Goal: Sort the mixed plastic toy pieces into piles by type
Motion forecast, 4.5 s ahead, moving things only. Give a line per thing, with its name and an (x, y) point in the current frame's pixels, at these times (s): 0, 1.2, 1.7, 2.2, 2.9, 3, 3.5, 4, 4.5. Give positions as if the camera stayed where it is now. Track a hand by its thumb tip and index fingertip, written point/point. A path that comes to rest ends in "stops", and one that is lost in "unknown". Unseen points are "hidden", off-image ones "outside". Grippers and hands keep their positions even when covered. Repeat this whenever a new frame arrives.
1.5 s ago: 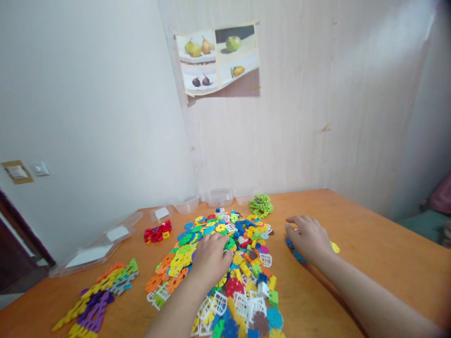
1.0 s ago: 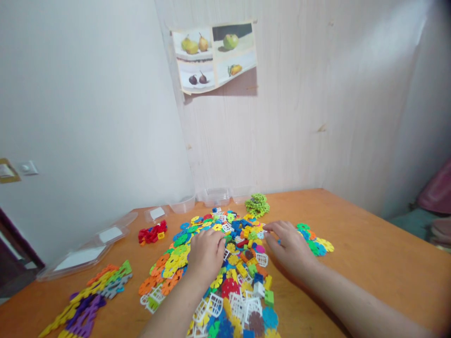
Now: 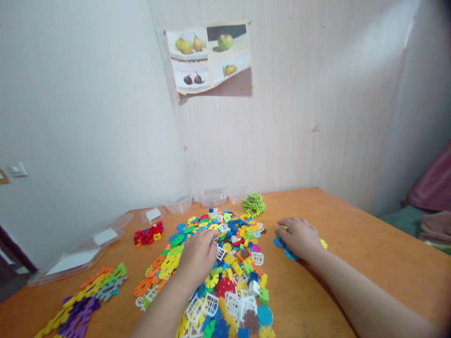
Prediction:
blue flower disc: hidden hidden hidden (241, 248) (288, 230) (290, 230) (287, 232) (283, 234) (283, 234)
purple flower disc: hidden hidden hidden (190, 256) (190, 256) (192, 256) (192, 255) (212, 247) (254, 247)
left hand: (213, 243)/(220, 238) (207, 245)/(209, 245) (206, 240)/(207, 243) (234, 242)/(235, 250) (192, 239)/(191, 241) (194, 247)/(191, 248) (191, 253)/(193, 250) (212, 238)/(211, 234) (231, 241)/(228, 235)
right hand: (280, 228)/(278, 226) (267, 236)/(263, 235) (266, 236)/(261, 235) (242, 260)/(235, 238) (282, 227)/(288, 231) (282, 228)/(288, 227) (267, 234)/(265, 230) (247, 254)/(241, 241) (251, 250)/(248, 240)

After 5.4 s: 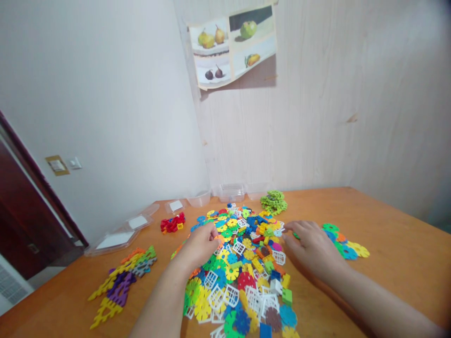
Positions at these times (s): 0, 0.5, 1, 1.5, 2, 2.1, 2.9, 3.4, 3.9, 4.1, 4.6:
purple flower disc: (302, 241) (315, 240) stops
orange flower disc: (219, 241) (265, 253) (307, 226) (311, 232) stops
yellow block: hidden hidden hidden hidden (258, 263) (258, 264) (197, 238) (175, 228) stops
left hand: (219, 243)/(217, 241) (268, 252)/(259, 248) (225, 219)/(223, 222) (222, 223)/(220, 227) (258, 274)/(264, 263) (258, 274)/(262, 264) (225, 220)/(224, 219) (172, 225)/(173, 225) (170, 224)/(173, 225) (175, 223)/(177, 222) (247, 235)/(247, 239)
right hand: (287, 235)/(284, 231) (261, 267)/(254, 252) (302, 226)/(305, 223) (296, 229)/(294, 224) (276, 251)/(283, 263) (273, 251)/(281, 263) (272, 241)/(277, 255) (272, 240)/(276, 254) (273, 241)/(277, 255) (272, 243)/(278, 255) (265, 265)/(282, 269)

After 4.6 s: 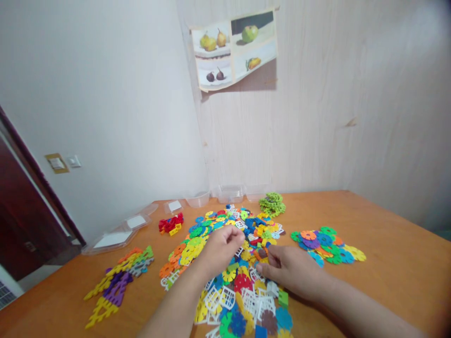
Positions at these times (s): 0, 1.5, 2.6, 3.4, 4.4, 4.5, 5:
blue block: hidden hidden hidden hidden (270, 276) (269, 272) (258, 259)
right hand: (262, 267)/(279, 271) (270, 247)/(270, 255) (271, 245)/(272, 255) (273, 243)/(273, 254) (283, 282)/(272, 278) (277, 274)/(273, 275) (261, 253)/(262, 265)

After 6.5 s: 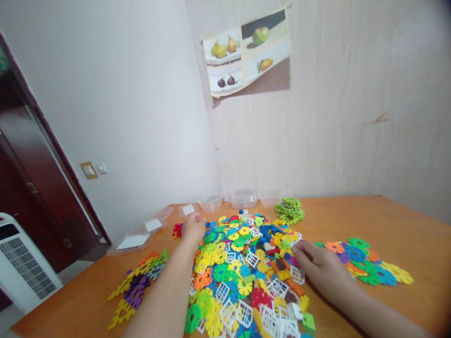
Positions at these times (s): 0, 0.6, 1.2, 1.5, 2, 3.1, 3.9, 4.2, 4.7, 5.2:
yellow block: hidden hidden hidden hidden hidden (277, 263) (203, 240) (188, 236) hidden hidden
left hand: (206, 222)/(203, 217) (208, 229)/(207, 225) (184, 226)/(183, 224) (184, 223)/(181, 223) (235, 222)/(233, 223) (269, 268)/(273, 267) (188, 234)/(186, 237) (184, 234)/(183, 234) (196, 236)/(196, 235) (194, 235)/(194, 234)
right hand: (294, 251)/(296, 261) (292, 252)/(297, 262) (293, 251)/(296, 262) (294, 252)/(295, 261) (296, 258)/(293, 261) (287, 273)/(281, 268) (290, 259)/(290, 268) stops

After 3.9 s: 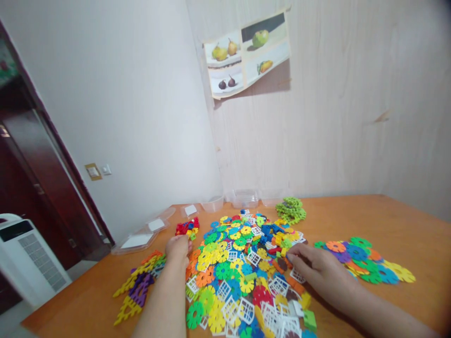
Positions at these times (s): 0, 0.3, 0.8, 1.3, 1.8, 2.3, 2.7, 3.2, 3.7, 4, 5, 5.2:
yellow block: (206, 239) (191, 235) hidden hidden hidden (196, 232) stops
yellow flower disc: hidden hidden hidden hidden hidden hidden hidden (224, 228) (228, 224) (252, 232) (336, 245) (337, 246)
left hand: (190, 233)/(188, 236) (187, 233)/(186, 234) (198, 235)/(198, 234) (197, 234)/(196, 233) (201, 232)/(202, 231) (221, 227)/(223, 229) (231, 248)/(230, 237) (225, 233)/(227, 229) (229, 225)/(228, 221) (258, 235)/(255, 228) (235, 240)/(231, 238) (239, 254)/(232, 253)
right hand: (291, 257)/(291, 266) (291, 256)/(292, 268) (291, 257)/(292, 267) (291, 257)/(291, 267) (291, 255)/(295, 267) (292, 257)/(295, 270) (291, 258)/(294, 271) (291, 260)/(292, 270) (289, 261)/(291, 272) (278, 269)/(277, 273) (346, 242)/(355, 254) (341, 240)/(352, 251)

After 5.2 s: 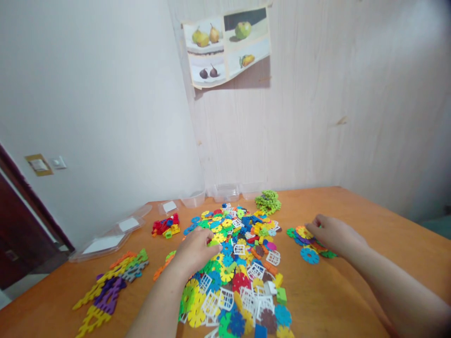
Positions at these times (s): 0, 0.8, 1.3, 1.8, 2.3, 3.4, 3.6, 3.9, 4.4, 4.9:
lime green flower disc: (214, 245) (257, 256) (304, 231) (302, 230) hidden hidden hidden hidden hidden hidden
yellow flower disc: hidden hidden hidden (217, 236) (218, 238) (260, 251) (288, 227) (302, 231) hidden hidden
left hand: (220, 247)/(213, 247) (255, 252)/(259, 252) (224, 227)/(224, 232) (218, 235)/(220, 232) (216, 243)/(221, 234) (253, 246)/(253, 255) (233, 229)/(232, 237) (220, 225)/(218, 231) (217, 255)/(228, 245) (227, 244)/(230, 248)
right hand: (308, 226)/(316, 235) (260, 256)/(262, 264) (303, 219)/(314, 232) (301, 222)/(305, 229) (280, 235)/(283, 245) (266, 249)/(265, 255) (292, 224)/(292, 231) (304, 225)/(311, 234) (297, 224)/(300, 229) (285, 230)/(286, 236)

